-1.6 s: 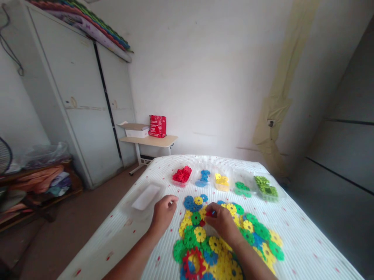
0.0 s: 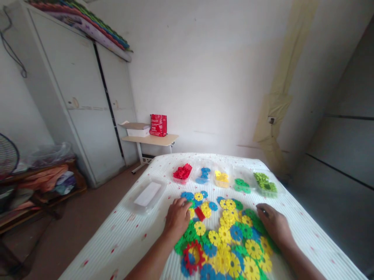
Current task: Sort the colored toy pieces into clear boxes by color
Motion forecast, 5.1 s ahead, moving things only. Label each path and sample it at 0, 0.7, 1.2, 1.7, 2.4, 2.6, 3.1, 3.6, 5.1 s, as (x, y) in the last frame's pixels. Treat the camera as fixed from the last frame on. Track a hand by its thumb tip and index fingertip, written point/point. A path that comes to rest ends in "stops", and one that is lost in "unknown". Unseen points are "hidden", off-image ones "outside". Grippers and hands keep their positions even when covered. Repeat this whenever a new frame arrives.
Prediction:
small red square piece: (200, 214) (201, 214) (178, 169) hidden hidden hidden hidden hidden hidden
red gear ring: (193, 256) (193, 256) (193, 256) (193, 256) (194, 260) (194, 248) (184, 168) hidden hidden
left hand: (186, 212)/(193, 204) (196, 214)/(199, 214) (180, 172)/(181, 171) (176, 170)/(177, 168) (188, 279)/(201, 251) (187, 266)/(198, 238) (185, 166)/(182, 162) (180, 178)/(180, 176) (180, 207)/(183, 207)
right hand: (258, 209)/(255, 209) (258, 210)/(255, 210) (255, 211)/(254, 211) (257, 211)/(255, 210) (257, 212)/(254, 211) (257, 212)/(254, 211) (255, 212)/(253, 212) (256, 211)/(253, 211) (242, 208)/(239, 207)

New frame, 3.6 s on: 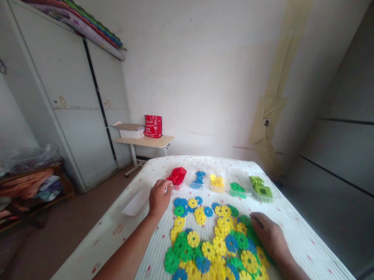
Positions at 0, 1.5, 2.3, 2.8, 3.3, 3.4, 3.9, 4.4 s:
yellow flower disc: hidden (233, 215) (219, 209) (219, 221) (219, 177) (217, 177) hidden hidden
left hand: (172, 185)/(173, 182) (172, 216)/(176, 215) (172, 216)/(177, 215) (173, 216)/(177, 215) (172, 216)/(177, 215) (172, 216)/(177, 216) (172, 217)/(177, 215) (174, 200)/(176, 197)
right hand: (252, 219)/(249, 218) (238, 215)/(235, 213) (225, 212)/(221, 208) (223, 229)/(217, 219) (225, 195)/(226, 190) (230, 191)/(232, 186) (271, 206)/(269, 206) (273, 214)/(271, 215)

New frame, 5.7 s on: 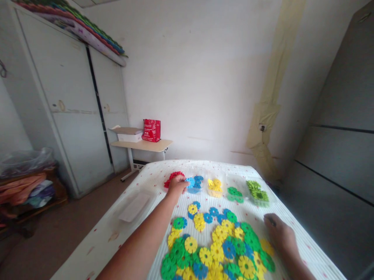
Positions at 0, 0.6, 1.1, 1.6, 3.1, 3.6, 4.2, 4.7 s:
green flower disc: hidden (246, 228) (246, 228) (245, 227) (240, 190) hidden hidden hidden
yellow flower disc: (266, 247) (266, 247) (266, 247) (266, 247) (266, 247) (266, 247) (265, 235) (241, 232)
left hand: (189, 182)/(187, 181) (178, 204)/(180, 202) (169, 214)/(170, 213) stops
right hand: (266, 219)/(264, 220) (264, 220)/(261, 221) (254, 227)/(252, 228) (252, 233)/(251, 230) (249, 185)/(248, 186) (270, 231)/(268, 233) (267, 236)/(267, 236) (248, 240)/(234, 229)

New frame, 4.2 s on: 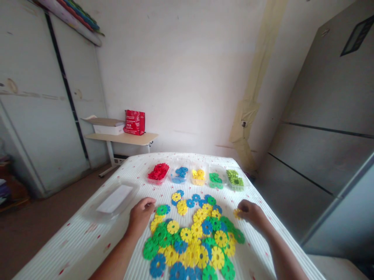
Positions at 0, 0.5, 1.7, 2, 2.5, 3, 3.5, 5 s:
yellow flower disc: (238, 213) (219, 213) hidden hidden hidden hidden hidden hidden
yellow flower disc: (176, 197) (176, 197) (176, 197) (177, 197) (164, 197) stops
blue flower disc: hidden hidden (175, 202) (175, 202) (175, 202) (176, 200) (180, 193) hidden
left hand: (154, 204)/(155, 203) (154, 204)/(155, 203) (160, 203)/(164, 200) (172, 200)/(181, 196) (165, 198)/(167, 199) (172, 201)/(174, 199) (177, 194)/(180, 193) (151, 204)/(154, 202)
right hand: (240, 214)/(239, 214) (224, 219)/(213, 211) (236, 200)/(234, 201) (237, 204)/(235, 205) stops

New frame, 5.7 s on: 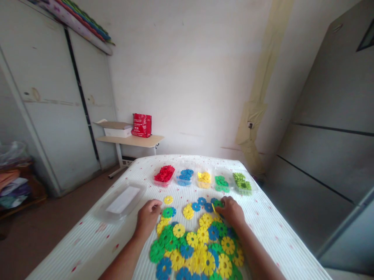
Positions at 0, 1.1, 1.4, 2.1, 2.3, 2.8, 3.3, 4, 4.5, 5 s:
green flower disc: hidden (241, 230) (241, 228) (240, 232) (240, 227) (227, 180) hidden hidden hidden hidden
right hand: (218, 207)/(221, 203) (246, 237)/(244, 230) (247, 235)/(246, 228) (246, 238)/(244, 230) (243, 232)/(246, 227) (230, 177)/(232, 174) (244, 187)/(240, 187) (220, 183)/(222, 179) (223, 176)/(221, 176) (224, 174)/(218, 175)

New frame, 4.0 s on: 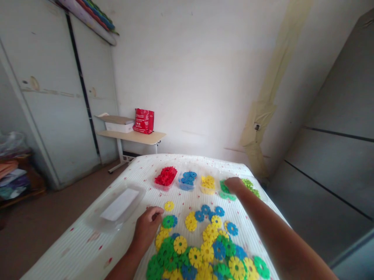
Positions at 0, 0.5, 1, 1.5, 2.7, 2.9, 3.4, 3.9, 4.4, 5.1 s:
blue flower disc: hidden hidden hidden hidden (191, 238) (191, 238) (190, 238) (171, 221) (171, 222) (166, 231)
left hand: (161, 215)/(164, 214) (161, 215)/(164, 213) (161, 215)/(164, 213) (161, 214)/(164, 213) (160, 211)/(163, 210) (160, 212)/(164, 211) (190, 238)/(188, 235) (171, 217)/(173, 215) (170, 217)/(171, 213) (163, 228)/(171, 222)
right hand: (226, 189)/(227, 185) (229, 182)/(227, 182) (230, 180)/(224, 180) (220, 185)/(222, 184) (228, 210)/(224, 205) (252, 220)/(248, 219) (258, 226)/(254, 226) stops

